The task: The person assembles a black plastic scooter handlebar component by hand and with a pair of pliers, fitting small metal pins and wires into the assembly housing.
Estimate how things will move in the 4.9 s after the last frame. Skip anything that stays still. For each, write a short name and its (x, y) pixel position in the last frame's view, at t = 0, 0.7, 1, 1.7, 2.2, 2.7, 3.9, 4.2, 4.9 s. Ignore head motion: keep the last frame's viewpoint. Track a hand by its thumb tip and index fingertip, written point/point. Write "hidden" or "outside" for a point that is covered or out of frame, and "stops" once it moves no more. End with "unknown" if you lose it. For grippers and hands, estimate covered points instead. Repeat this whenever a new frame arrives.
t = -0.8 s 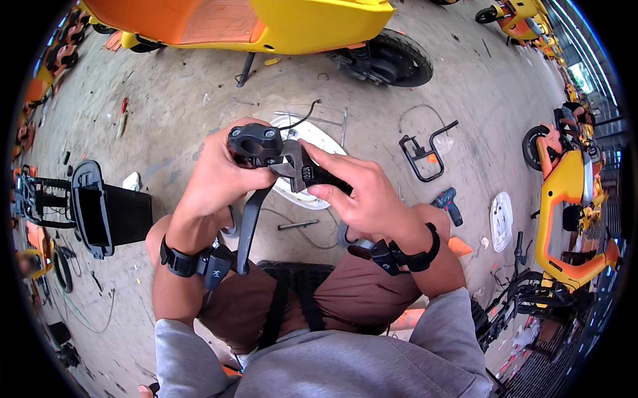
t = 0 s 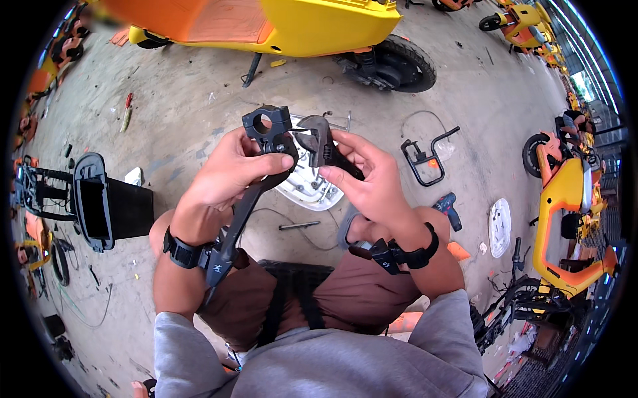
black brake lever assembly with wires: (271, 154) (267, 133) (283, 139) (285, 142) (279, 137) (255, 128) (290, 130) (290, 130) (268, 137)
adjustable wrench with black handle: (331, 154) (330, 142) (332, 152) (334, 159) (333, 156) (383, 124) (382, 135) (380, 136) (414, 127)
left hand: (289, 162)/(283, 144) (281, 132)/(273, 114) (299, 144)/(283, 105) (299, 138)/(299, 121) (284, 123)/(297, 126) (227, 99)/(278, 96) (268, 109)/(295, 121) (266, 107)/(294, 120) (253, 105)/(305, 114)
right hand: (324, 172)/(327, 138) (327, 163)/(331, 135) (333, 169)/(335, 136) (338, 172)/(333, 146) (336, 168)/(334, 139) (371, 129)/(376, 113) (352, 136)/(337, 119) (346, 138)/(334, 122) (405, 107)/(399, 92)

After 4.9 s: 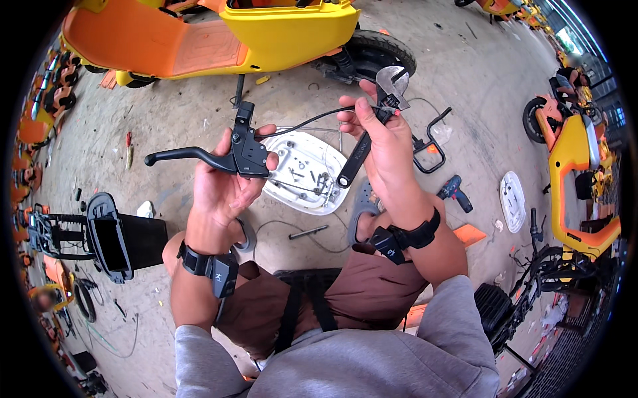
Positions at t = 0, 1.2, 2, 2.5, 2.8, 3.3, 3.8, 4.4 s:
black brake lever assembly with wires: (241, 155) (226, 142) (240, 136) (266, 150) (279, 155) (302, 124) (296, 126) (293, 129)
adjustable wrench with black handle: (380, 115) (178, 262) (349, 214) (304, 152) (316, 157) (328, 146) stops
left hand: (224, 129)/(272, 127) (216, 129)/(243, 125) (228, 123)/(258, 125) (262, 140)/(287, 154) (262, 134)/(292, 158) (275, 156)/(282, 134) (265, 137)/(282, 142) (269, 135)/(277, 140)
right hand: (364, 99)/(360, 85) (279, 371)/(252, 335) (342, 251)/(295, 210) (278, 173)/(283, 142) (289, 177)/(294, 152) (326, 117)/(297, 130) (312, 131)/(296, 131) (309, 140)/(297, 128)

